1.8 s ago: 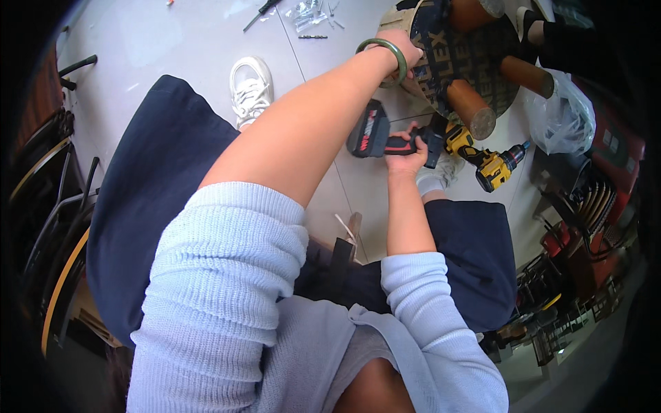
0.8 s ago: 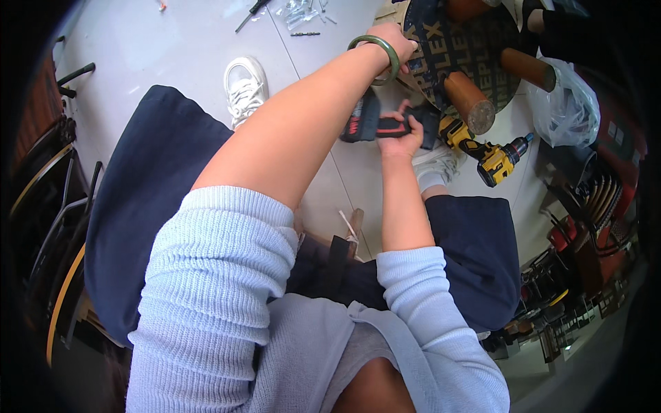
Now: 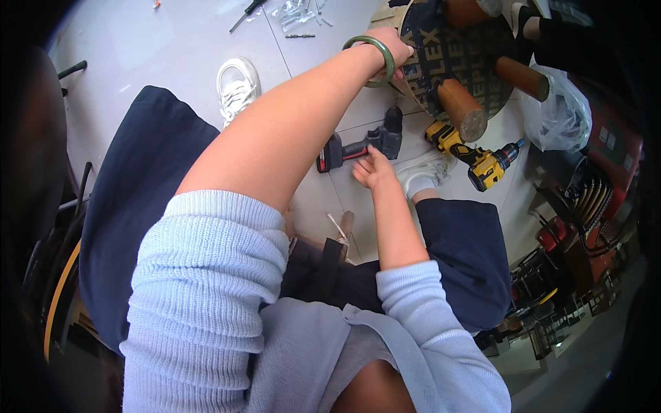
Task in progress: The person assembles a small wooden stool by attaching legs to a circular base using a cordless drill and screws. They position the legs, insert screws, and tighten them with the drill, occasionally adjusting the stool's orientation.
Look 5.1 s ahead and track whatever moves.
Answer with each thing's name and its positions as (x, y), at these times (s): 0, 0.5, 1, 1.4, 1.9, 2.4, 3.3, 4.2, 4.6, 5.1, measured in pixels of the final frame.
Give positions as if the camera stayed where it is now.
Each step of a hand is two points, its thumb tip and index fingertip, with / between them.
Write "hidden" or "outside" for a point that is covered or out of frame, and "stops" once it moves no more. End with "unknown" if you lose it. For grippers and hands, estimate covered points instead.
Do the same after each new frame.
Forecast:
black and red cordless drill: (362, 147) (351, 134) stops
left hand: (410, 50)/(399, 56) (418, 53)/(411, 60) (426, 49)/(418, 60) (427, 47)/(417, 54) (426, 49)/(417, 52) (427, 47)/(416, 51) (434, 51)/(424, 59) (429, 104)/(436, 90) (430, 109)/(438, 95) (434, 109)/(435, 92)
right hand: (371, 143)/(369, 149) (407, 79)/(406, 83) (410, 75)/(417, 74) (410, 72)/(416, 71) (409, 72)/(414, 68) (411, 71)/(415, 68) (449, 97)/(435, 82) (446, 98)/(439, 96) stops

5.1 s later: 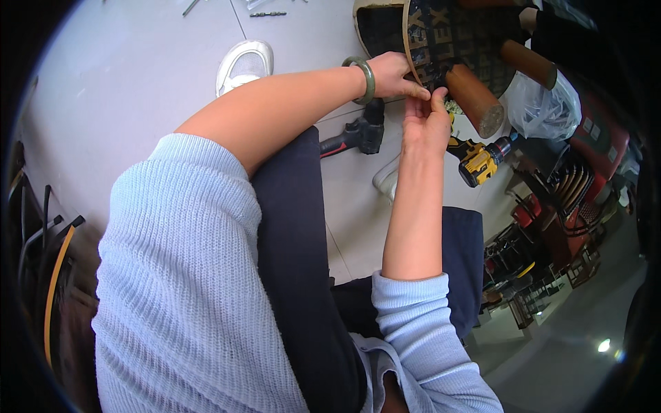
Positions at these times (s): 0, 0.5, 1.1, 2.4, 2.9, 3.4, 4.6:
black and red cordless drill: (351, 137) (351, 137) (352, 136) (450, 181) (450, 180) (436, 178) (346, 103)
round wooden stool: (447, 43) (451, 43) (448, 37) (455, 34) (454, 32) (429, 25) (433, 20)
left hand: (426, 99)/(426, 79) (413, 92)/(423, 75) (410, 85)/(421, 70) (424, 97)/(433, 84) (425, 93)/(433, 80) (393, 87)/(406, 73) (394, 87)/(403, 71)
right hand: (444, 89)/(434, 86) (446, 91)/(436, 87) (340, 137)/(343, 142) (453, 187)/(464, 167) (454, 183)/(465, 162) (450, 194)/(466, 160) (476, 143)/(469, 134)

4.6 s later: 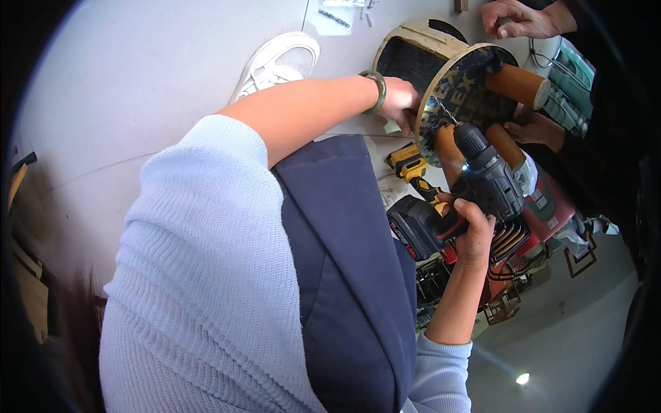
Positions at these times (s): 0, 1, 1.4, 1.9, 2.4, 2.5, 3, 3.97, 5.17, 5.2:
black and red cordless drill: (470, 194) (458, 215) (459, 214) (461, 214) (464, 214) (464, 214) (471, 200) stops
left hand: (404, 132)/(414, 120) (403, 121)/(415, 105) (404, 121)/(418, 105) (403, 120)/(418, 106) (401, 118)/(417, 105) (402, 117)/(417, 106) (400, 117)/(414, 103) (400, 114)/(412, 102) (402, 123)/(411, 111) (401, 123)/(411, 111)
right hand: (461, 202)/(455, 192) (440, 220)/(453, 199) (442, 219)/(454, 197) (443, 218)/(457, 196) (444, 219)/(457, 196) (445, 219)/(458, 194) (458, 214)/(462, 191) (453, 211)/(457, 192) stops

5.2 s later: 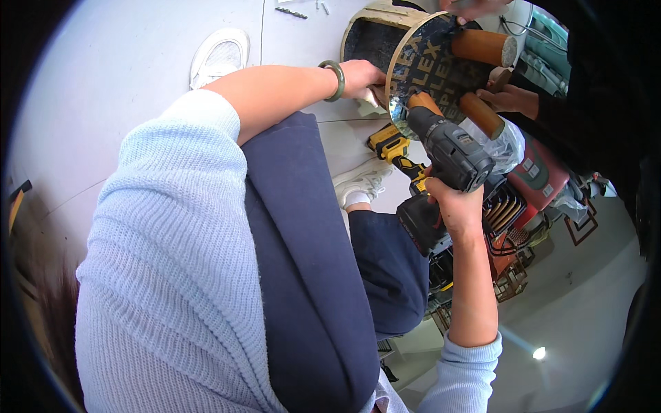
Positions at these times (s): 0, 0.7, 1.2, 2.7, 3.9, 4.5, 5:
black and red cordless drill: (448, 167) (447, 166) (440, 164) (433, 161) (442, 205) (387, 149) (386, 141)
left hand: (373, 103)/(382, 90) (374, 103)/(381, 88) (376, 104)/(385, 89) (380, 103)/(386, 90) (372, 99)/(383, 89) (301, 59)/(303, 52) outside
right hand: (430, 180)/(432, 161) (429, 177)/(429, 161) (422, 176)/(422, 159) (416, 159)/(430, 148) (418, 211)/(428, 195) (324, 157)/(343, 146) (314, 140)/(332, 130)

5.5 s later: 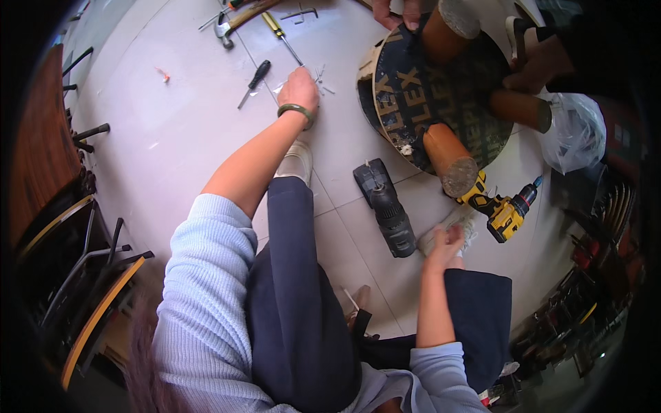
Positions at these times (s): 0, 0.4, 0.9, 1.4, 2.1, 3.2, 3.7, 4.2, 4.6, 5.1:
yellow cordless drill: (496, 209) (500, 205) (524, 301) (505, 294) (496, 289) (489, 282) (487, 282) (486, 255) (484, 246) (484, 238)
silver screw: hidden hidden hidden hidden (407, 165) (426, 168) (417, 161) (417, 157) stops
left hand: (312, 80)/(304, 77) (318, 88)/(315, 84) (304, 96)/(309, 89) (308, 86)/(305, 78) (405, 157)/(413, 162) (428, 170)/(437, 172) (420, 164)/(427, 172) (417, 160)/(428, 164) stops
right hand: (437, 223)/(457, 221) (488, 192)/(499, 190) (499, 299)/(505, 288) (467, 305)/(480, 283) (451, 303)/(474, 268) (454, 291)/(476, 267) (448, 293)/(466, 267) (449, 273)/(469, 254) (445, 262)/(464, 244) (444, 258)/(463, 239)

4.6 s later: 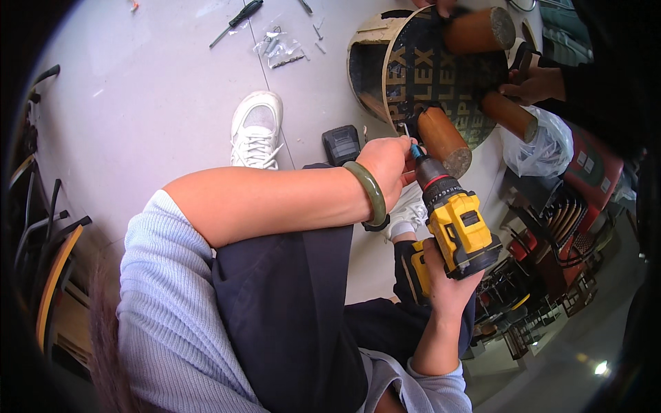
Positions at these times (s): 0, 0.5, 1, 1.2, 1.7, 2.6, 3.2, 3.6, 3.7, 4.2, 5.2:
yellow cordless drill: (451, 229) (452, 222) (454, 211) (460, 200) (473, 194) (475, 192) (466, 177) (470, 171) (462, 181) (465, 177) (467, 171)
left hand: (406, 136)/(416, 142) (403, 136)/(414, 143) (355, 72)/(364, 71) (361, 93)/(367, 71) (401, 139)/(414, 117) stops
right hand: (427, 242)/(446, 227) (427, 239)/(446, 222) (429, 228)/(450, 207) (438, 219)/(456, 193) (452, 215)/(460, 185) (453, 211)/(459, 189) (454, 208)/(465, 183) (460, 201)/(470, 177) (458, 203)/(467, 180) (456, 198)/(468, 170) (462, 198)/(472, 173)

